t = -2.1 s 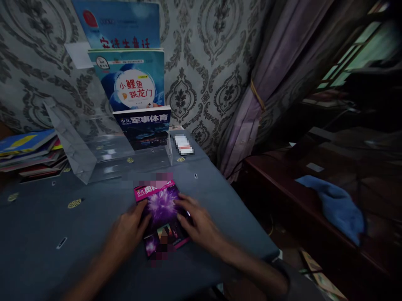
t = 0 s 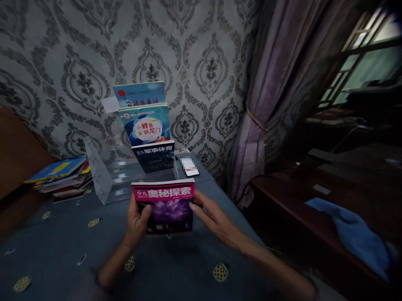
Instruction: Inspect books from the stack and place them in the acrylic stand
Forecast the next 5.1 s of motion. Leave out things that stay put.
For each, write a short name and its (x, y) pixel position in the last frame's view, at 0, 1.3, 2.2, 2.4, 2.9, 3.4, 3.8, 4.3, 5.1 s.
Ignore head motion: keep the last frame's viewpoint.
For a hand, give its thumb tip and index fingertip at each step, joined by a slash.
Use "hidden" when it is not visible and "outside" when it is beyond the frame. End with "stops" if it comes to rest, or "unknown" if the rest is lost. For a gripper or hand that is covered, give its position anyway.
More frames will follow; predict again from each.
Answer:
magenta book with purple burst cover: (166, 207) (154, 150) (156, 152) stops
left hand: (149, 201)/(147, 191) (140, 156)/(139, 147) (143, 161)/(142, 160) (143, 161)/(142, 160) (143, 164)/(137, 158) (143, 165)/(138, 161) (141, 170)/(141, 161) (62, 179)/(58, 174) (63, 175)/(67, 173)
right hand: (188, 204)/(177, 199) (172, 149)/(168, 147) (173, 153)/(169, 152) (173, 153)/(168, 151) (176, 156)/(171, 151) (179, 171)/(175, 169) (164, 206)/(161, 205) (163, 210)/(162, 212) (162, 208)/(162, 213)

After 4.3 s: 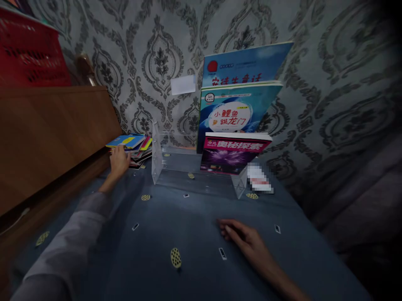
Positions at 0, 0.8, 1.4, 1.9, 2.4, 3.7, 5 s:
blue book with yellow heart cover: (128, 141) (126, 141) (117, 154) (116, 194) hidden (209, 247) (210, 249)
left hand: (128, 152)/(126, 147) (128, 149)/(130, 147) (121, 170)/(122, 158) (112, 218)/(121, 205) unknown
right hand: (222, 224)/(214, 222) (223, 222)/(215, 224) (222, 225)/(215, 226) (221, 228)/(215, 226) (222, 229)/(215, 226) (229, 229)/(219, 218) (225, 233)/(218, 219)

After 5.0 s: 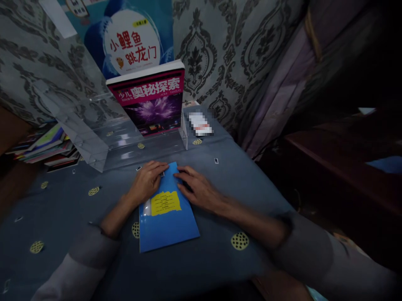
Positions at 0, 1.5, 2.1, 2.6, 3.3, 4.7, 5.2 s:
left hand: (159, 173)/(172, 168) (164, 174)/(179, 167) (165, 177)/(180, 170) (163, 175)/(179, 166) (164, 175)/(179, 167) (180, 233)/(202, 227) (172, 253)/(193, 235)
right hand: (178, 185)/(170, 176) (178, 182)/(171, 176) (190, 244)/(170, 188) (195, 239)/(171, 190) (194, 231)/(172, 190) (198, 225)/(195, 221) (196, 238)/(181, 222)

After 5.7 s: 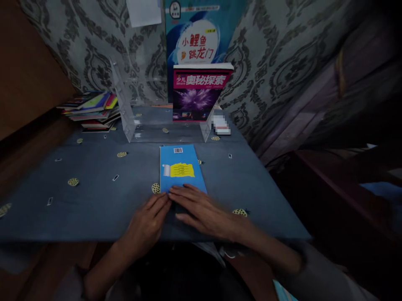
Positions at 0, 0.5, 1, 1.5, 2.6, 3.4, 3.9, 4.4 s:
left hand: (159, 212)/(175, 200) (157, 210)/(175, 199) (166, 187)/(176, 178) (173, 164)/(173, 152) (167, 155)/(169, 151) (187, 152)/(191, 148) (191, 152)/(196, 148) (191, 151)/(197, 148)
right hand: (176, 218)/(166, 196) (161, 188)/(153, 174) (173, 158)/(170, 147) (184, 157)/(185, 146) (187, 157)/(186, 146) (195, 147)/(190, 141) (197, 150)/(191, 144) (196, 166)/(192, 157)

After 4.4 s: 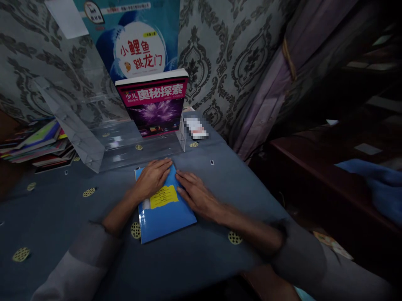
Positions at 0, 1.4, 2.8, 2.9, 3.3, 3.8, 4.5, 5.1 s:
blue book with yellow heart cover: (164, 199) (162, 199) (161, 202) (160, 202) (159, 202) (158, 201) (161, 198) (171, 224)
left hand: (169, 170)/(174, 163) (173, 182)/(179, 174) (189, 242)/(198, 222) (188, 243)/(195, 222) (167, 258)/(177, 235) (142, 267)/(153, 245) (134, 269)/(152, 245) outside/(166, 266)
right hand: (176, 188)/(171, 176) (179, 193)/(173, 179) (205, 252)/(188, 226) (205, 251)/(188, 226) (205, 252)/(188, 227) (175, 262)/(158, 241) (135, 222)/(129, 206) (154, 202)/(148, 186)

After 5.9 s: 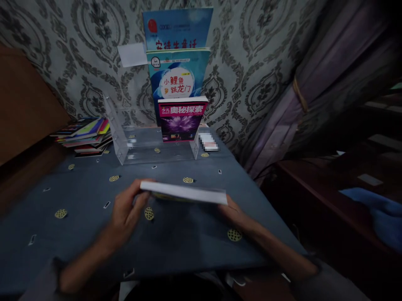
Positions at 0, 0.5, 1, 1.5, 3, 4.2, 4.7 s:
blue book with yellow heart cover: (183, 193) (178, 182) (179, 191) stops
left hand: (148, 191)/(156, 186) (157, 170)/(160, 173) (158, 180)/(160, 172) (158, 174)/(160, 168) (160, 172)/(164, 168) (179, 169)/(185, 166) (183, 167)/(189, 164)
right hand: (210, 196)/(190, 193) (193, 176)/(189, 180) (191, 187)/(186, 180) (190, 184)/(183, 175) (189, 172)/(183, 165) (189, 173)/(182, 165) (191, 180)/(183, 175)

